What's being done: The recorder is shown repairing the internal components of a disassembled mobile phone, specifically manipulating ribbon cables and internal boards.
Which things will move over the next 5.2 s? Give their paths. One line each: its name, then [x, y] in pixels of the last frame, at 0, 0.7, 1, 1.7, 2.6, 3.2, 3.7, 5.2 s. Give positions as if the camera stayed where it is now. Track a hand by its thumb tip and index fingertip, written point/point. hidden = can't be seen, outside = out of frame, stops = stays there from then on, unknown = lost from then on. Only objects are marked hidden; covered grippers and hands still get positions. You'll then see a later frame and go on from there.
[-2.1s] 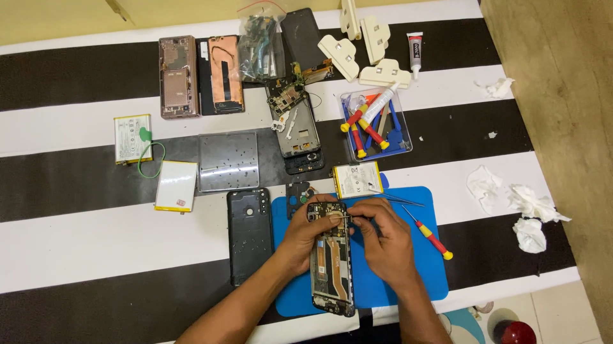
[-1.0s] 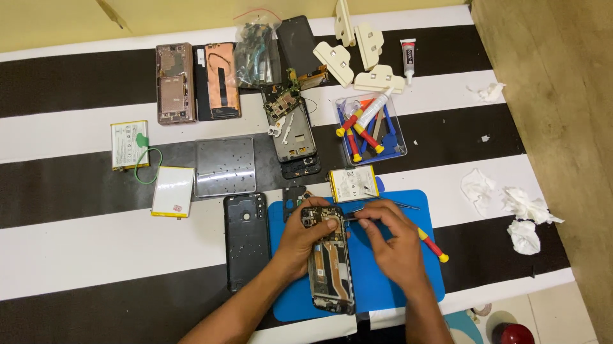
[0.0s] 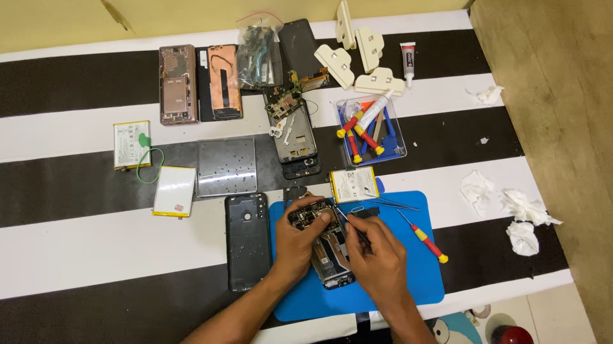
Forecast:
small black screwdriver: [355, 230] [366, 213] [367, 210] [358, 230] [355, 217] [354, 218] [359, 214] hidden
right hand: [348, 231]/[350, 219] [353, 206]/[349, 203] [352, 204]/[348, 200] [342, 221]/[355, 224] [339, 209]/[344, 208] [341, 205]/[342, 205] [349, 204]/[347, 206] [359, 207]/[351, 216]

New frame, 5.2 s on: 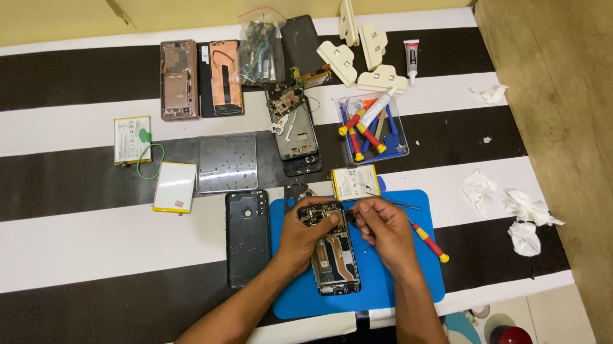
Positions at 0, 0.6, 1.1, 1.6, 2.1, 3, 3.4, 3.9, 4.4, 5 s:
black SIM card tray: hidden hidden hidden hidden hidden hidden hidden [393, 205] [398, 185] [393, 182]
right hand: [364, 204]/[355, 213] [356, 213]/[351, 215] [354, 211]/[352, 215] [355, 211]/[351, 216] [348, 217]/[349, 223] [361, 213]/[362, 219] [363, 214]/[366, 219] [400, 208]/[402, 211] [407, 189]/[403, 191] [414, 189]/[410, 187]

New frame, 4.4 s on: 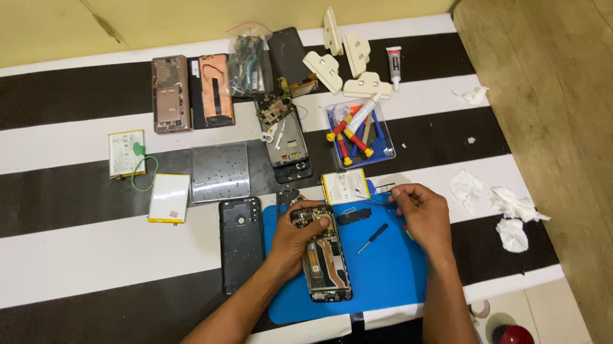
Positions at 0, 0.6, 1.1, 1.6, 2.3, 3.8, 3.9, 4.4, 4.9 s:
left hand: [331, 223]/[324, 207] [331, 223]/[325, 207] [326, 221]/[324, 205] [318, 217]/[321, 202] [292, 210]/[328, 211] [307, 209]/[341, 219] [306, 209]/[344, 218] [299, 210]/[347, 215] [287, 208]/[341, 209]
right hand: [397, 192]/[393, 194] [403, 191]/[399, 190] [369, 235]/[367, 230] [357, 245]/[351, 247] [350, 258]/[344, 254] [338, 242]/[343, 203] [342, 245]/[352, 204] [366, 246]/[372, 219] [365, 248]/[370, 228]

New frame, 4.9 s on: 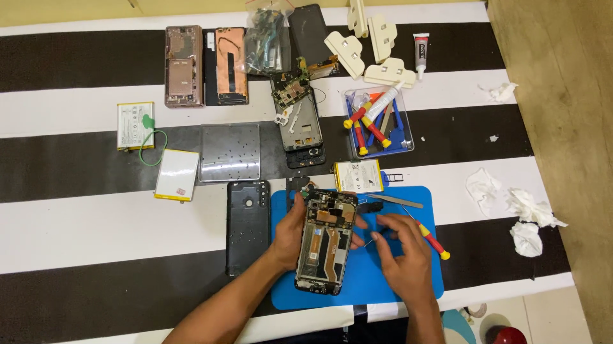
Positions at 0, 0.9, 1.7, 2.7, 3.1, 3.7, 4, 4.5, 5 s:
small black screwdriver: [377, 236] [377, 236] [359, 240] [369, 241] [355, 243] [355, 231] [355, 229] [353, 237] [342, 242]
left hand: [297, 192]/[351, 198] [293, 189]/[342, 192] [295, 187]/[331, 176] [308, 200]/[351, 193] [311, 196]/[350, 212] [306, 197]/[347, 194] [306, 199]/[349, 194] [305, 201]/[346, 194] [309, 202]/[351, 198]
right hand: [373, 239]/[379, 219] [384, 235]/[385, 218] [352, 246]/[359, 235] [359, 237]/[357, 232] [346, 239]/[342, 234] [362, 240]/[366, 231] [359, 238]/[360, 230] [356, 240]/[356, 234] [352, 239]/[354, 231]

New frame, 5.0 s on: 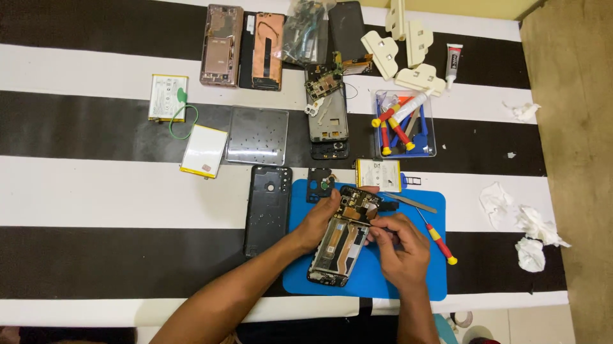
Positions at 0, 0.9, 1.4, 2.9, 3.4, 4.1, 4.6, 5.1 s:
small black screwdriver: [379, 228] [367, 226] [364, 226] [373, 232] [387, 227] [385, 219] stops
left hand: [334, 189]/[374, 190] [339, 198]/[344, 228] [348, 198]/[357, 232] [354, 204]/[371, 220] [349, 194]/[376, 208] [342, 192]/[370, 182] [343, 191]/[371, 184] [337, 187]/[365, 175]
right hand: [371, 230]/[374, 223] [367, 229]/[364, 225] [364, 219]/[359, 226] [379, 226]/[372, 232] [387, 233]/[390, 230] [339, 237]/[340, 237] [343, 242]/[344, 243] [331, 247]/[337, 244]

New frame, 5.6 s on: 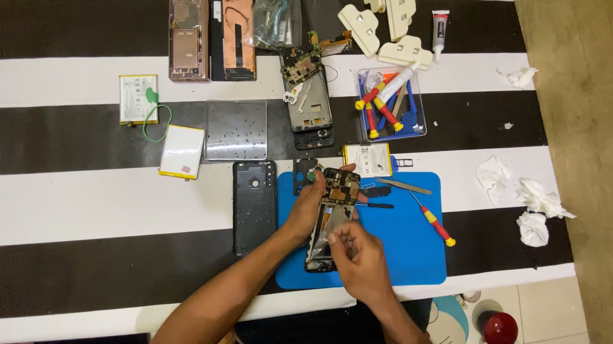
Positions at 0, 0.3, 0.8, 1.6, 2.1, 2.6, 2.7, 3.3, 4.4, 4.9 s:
opened phone with exposed circuit board and copper ribbon cables: [332, 220] [335, 221] [336, 221] [335, 219] [334, 221] [331, 215] [332, 213] [342, 204] stops
left hand: [317, 171]/[354, 165] [323, 171]/[361, 167] [333, 172]/[362, 171] [324, 178]/[351, 163] [330, 179]/[356, 167] [315, 173]/[343, 157] [310, 171]/[343, 166] [344, 199]/[354, 183] [349, 216]/[352, 179] [349, 212]/[349, 186]
right hand: [330, 241]/[331, 245] [341, 243]/[344, 248] [342, 241]/[350, 247] [324, 235]/[333, 234] [330, 235]/[334, 243] [316, 248]/[325, 255] [323, 244]/[332, 253] [332, 234]/[339, 244] [344, 235]/[348, 240] [391, 192]/[388, 182]

